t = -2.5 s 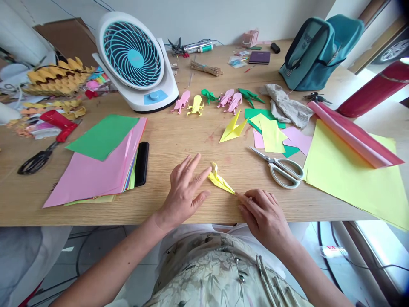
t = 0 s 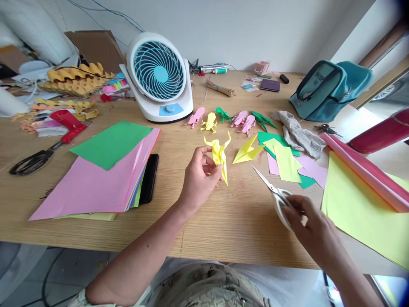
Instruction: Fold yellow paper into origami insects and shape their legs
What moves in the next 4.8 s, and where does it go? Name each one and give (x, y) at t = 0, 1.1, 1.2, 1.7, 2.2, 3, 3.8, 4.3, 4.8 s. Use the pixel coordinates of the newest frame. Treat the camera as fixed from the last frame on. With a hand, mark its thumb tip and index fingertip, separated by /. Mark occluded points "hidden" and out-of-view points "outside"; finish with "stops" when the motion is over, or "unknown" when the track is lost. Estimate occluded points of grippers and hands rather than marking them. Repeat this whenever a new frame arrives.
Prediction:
yellow origami insect: (219, 155) (224, 159) (226, 158) (228, 157) (207, 140) (205, 145) stops
white-handled scissors: (279, 197) (248, 176) (250, 175) (253, 174) (234, 194) (229, 203) stops
left hand: (223, 167)/(215, 154) (238, 183)/(223, 188) (239, 181)/(227, 186) (233, 179)/(228, 186) (213, 160)/(210, 167) (212, 166)/(209, 171) stops
right hand: (281, 207)/(281, 202) (229, 189)/(236, 185) (232, 186)/(238, 184) (234, 184)/(238, 180) (227, 198)/(226, 209) (222, 206)/(223, 219) (223, 204)/(228, 220) (222, 203)/(229, 219) (219, 207)/(230, 221)

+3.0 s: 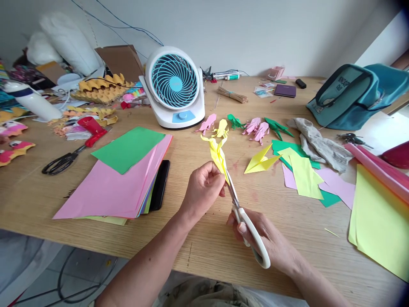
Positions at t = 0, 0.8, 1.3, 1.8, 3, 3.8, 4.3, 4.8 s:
yellow origami insect: (218, 155) (218, 155) (216, 154) (216, 153) (223, 156) (226, 157) (214, 157) (238, 163)
white-handled scissors: (243, 219) (244, 218) (243, 217) (241, 217) (243, 215) (244, 216) (261, 221) (310, 217)
left hand: (224, 177)/(221, 182) (223, 177)/(222, 183) (223, 177)/(222, 182) (222, 177)/(221, 182) (230, 185)/(225, 188) (231, 187)/(227, 190) (222, 177)/(221, 182) (229, 187)/(231, 192)
right hand: (235, 222)/(235, 235) (235, 220)/(240, 237) (234, 219)/(242, 236) (231, 223)/(242, 239) (233, 219)/(242, 236) (234, 217)/(243, 236) (251, 228)/(262, 236) (308, 218)/(304, 209)

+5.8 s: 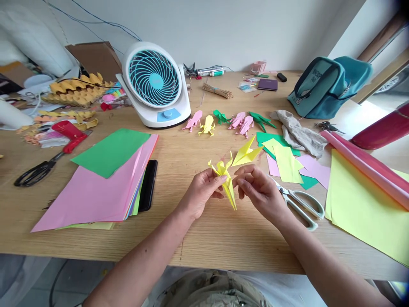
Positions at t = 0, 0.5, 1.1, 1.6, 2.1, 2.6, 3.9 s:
right hand: (237, 183)/(235, 180) (239, 191)/(230, 189) (241, 187)/(232, 186) (238, 191)/(231, 191) (235, 184)/(235, 186) (238, 185)/(238, 189) (234, 183)/(239, 180)

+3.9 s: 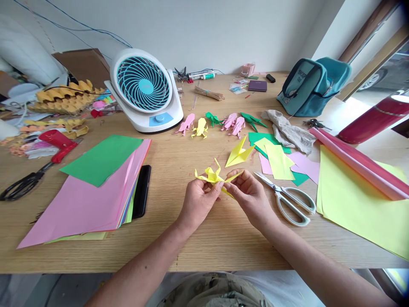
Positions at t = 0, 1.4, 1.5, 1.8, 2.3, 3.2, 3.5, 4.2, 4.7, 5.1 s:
left hand: (225, 182)/(223, 186) (229, 184)/(223, 188) (228, 184)/(221, 188) (228, 185)/(221, 189) (224, 181)/(215, 189) (226, 183)/(220, 187) (226, 184)/(224, 182) (227, 185)/(223, 187) (226, 185)/(222, 189) (224, 186)/(224, 185)
right hand: (226, 184)/(231, 181) (229, 182)/(234, 178) (229, 181)/(233, 179) (231, 179)/(234, 181) (233, 186)/(226, 183) (231, 185)/(227, 186) (230, 187)/(228, 192) (232, 186)/(229, 189) (231, 188)/(227, 192) (230, 188)/(226, 193)

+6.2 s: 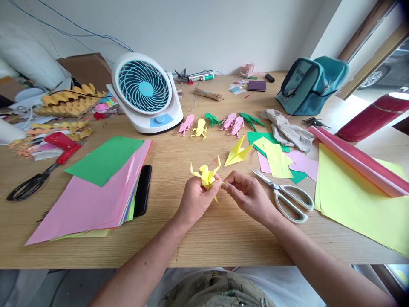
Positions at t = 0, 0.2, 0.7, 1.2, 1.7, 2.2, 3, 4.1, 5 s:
yellow origami insect: (207, 177) (205, 177) (204, 175) (204, 175) (208, 176) (208, 178) (207, 176) (221, 177) (234, 181)
left hand: (222, 180)/(221, 188) (223, 180)/(221, 186) (224, 179)/(219, 185) (222, 178)/(219, 186) (224, 181)/(223, 185) (221, 182)/(218, 190) (223, 181)/(221, 183) (228, 186)/(223, 177) (222, 189)/(230, 187)
right hand: (220, 186)/(226, 192) (222, 185)/(225, 192) (227, 190)/(220, 191) (226, 185)/(225, 188) (225, 181)/(230, 178) (223, 185)/(229, 175) (234, 170)/(229, 173) (226, 180)/(227, 181) (231, 181)/(232, 181)

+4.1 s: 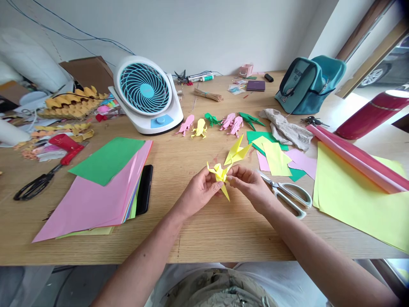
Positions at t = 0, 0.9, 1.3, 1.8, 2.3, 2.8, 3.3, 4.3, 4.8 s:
yellow origami insect: (220, 175) (233, 179) (232, 178) (234, 175) (232, 175) (233, 175) (234, 175) (234, 174) (236, 172)
left hand: (228, 183)/(223, 175) (222, 187)/(229, 184) (223, 188)/(228, 188) (221, 181)/(221, 184) (221, 180)/(217, 184) (221, 179)/(215, 178) (225, 179)/(219, 174) (224, 177)/(221, 183) (224, 179)/(225, 178)
right hand: (225, 177)/(226, 179) (229, 178)/(231, 179) (227, 182)/(229, 181) (228, 180)/(228, 179) (223, 185)/(228, 178) (222, 183)/(228, 174) (221, 184)/(228, 175) (221, 182)/(229, 172) (227, 178)/(229, 170)

